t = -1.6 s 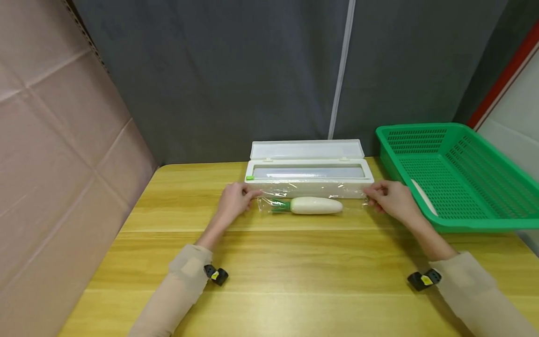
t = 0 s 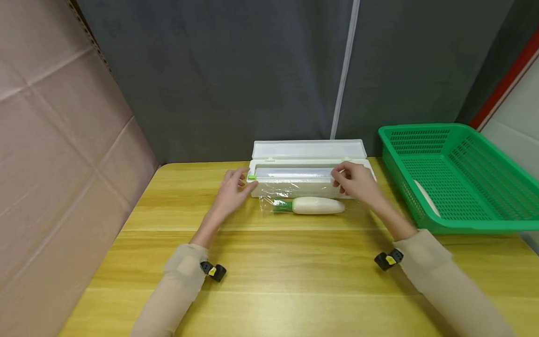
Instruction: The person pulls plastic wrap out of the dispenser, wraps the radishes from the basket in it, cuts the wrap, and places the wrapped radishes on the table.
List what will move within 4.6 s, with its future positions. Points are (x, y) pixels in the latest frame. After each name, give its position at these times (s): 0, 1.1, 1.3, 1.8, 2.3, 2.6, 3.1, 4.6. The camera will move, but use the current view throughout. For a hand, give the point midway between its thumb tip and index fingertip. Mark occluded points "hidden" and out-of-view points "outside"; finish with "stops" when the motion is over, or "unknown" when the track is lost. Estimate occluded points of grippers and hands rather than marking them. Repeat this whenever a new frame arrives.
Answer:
right hand: (334, 174) (289, 179) (284, 179) (265, 177) (252, 177) (249, 179) (250, 178) (257, 178)

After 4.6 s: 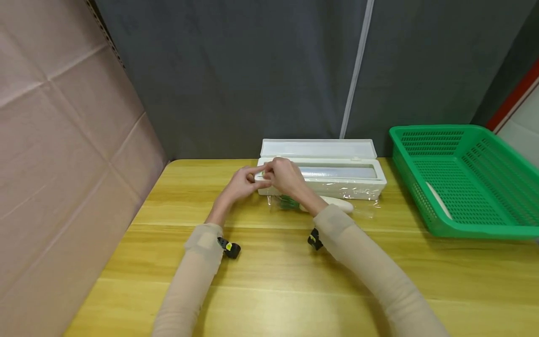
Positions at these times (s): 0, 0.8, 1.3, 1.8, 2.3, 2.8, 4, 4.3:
small green slide cutter: hidden hidden hidden (313, 177) (319, 177) (332, 177) (357, 177) hidden
right hand: (266, 176) (293, 176) (307, 176) (313, 177) (319, 177) (333, 176) (360, 177) unknown

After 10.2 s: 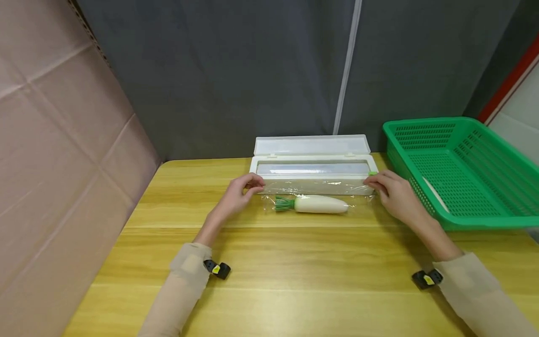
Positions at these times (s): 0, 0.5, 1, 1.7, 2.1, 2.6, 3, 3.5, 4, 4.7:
sheet of clear plastic wrap: (317, 194) (318, 197) (317, 202) stops
left hand: (263, 188) (264, 195) (263, 203) (259, 211) (263, 209) (262, 209) (265, 207) (265, 207) (269, 197) (280, 203)
right hand: (369, 184) (371, 189) (373, 194) (372, 204) (371, 209) (367, 211) (365, 209) (365, 207) (359, 199) (345, 213)

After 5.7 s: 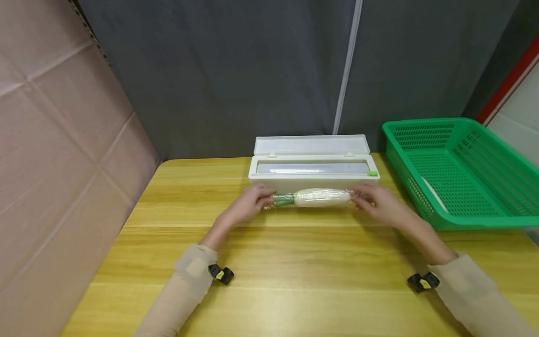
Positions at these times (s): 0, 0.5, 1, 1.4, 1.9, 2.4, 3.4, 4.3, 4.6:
white radish with green top: (314, 198) (315, 195) (315, 201) (317, 198) (317, 190) (316, 185) (323, 187) (315, 172) (304, 170)
sheet of clear plastic wrap: (316, 198) (316, 195) (316, 201) (318, 198) (317, 190) (316, 185) (323, 187) (315, 172) (304, 170)
left hand: (274, 196) (274, 195) (273, 206) (272, 208) (270, 200) (270, 191) (278, 183) (291, 168) (305, 175)
right hand: (351, 197) (356, 191) (357, 194) (364, 191) (369, 188) (363, 187) (340, 197) (333, 184) (324, 184)

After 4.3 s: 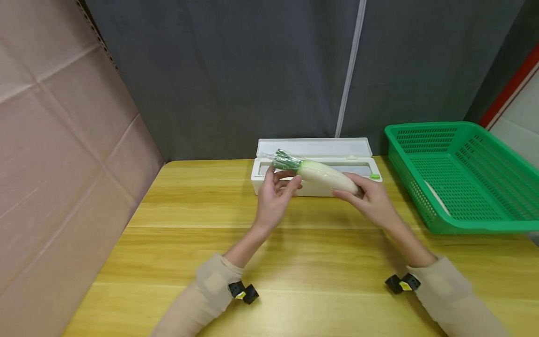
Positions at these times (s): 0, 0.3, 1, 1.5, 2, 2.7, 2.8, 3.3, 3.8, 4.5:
white radish with green top: (318, 174) (307, 172) (296, 165) (283, 155) (265, 153) (246, 154) (245, 155) (237, 157) (229, 159) (213, 171)
sheet of clear plastic wrap: (318, 174) (307, 172) (296, 165) (283, 155) (265, 153) (246, 154) (245, 155) (237, 157) (229, 159) (213, 171)
left hand: (294, 170) (308, 177) (303, 165) (289, 155) (269, 150) (251, 150) (249, 150) (241, 153) (232, 155) (216, 165)
right hand: (335, 186) (326, 186) (314, 186) (317, 182) (328, 179) (348, 172) (350, 171) (357, 172) (361, 172) (365, 175)

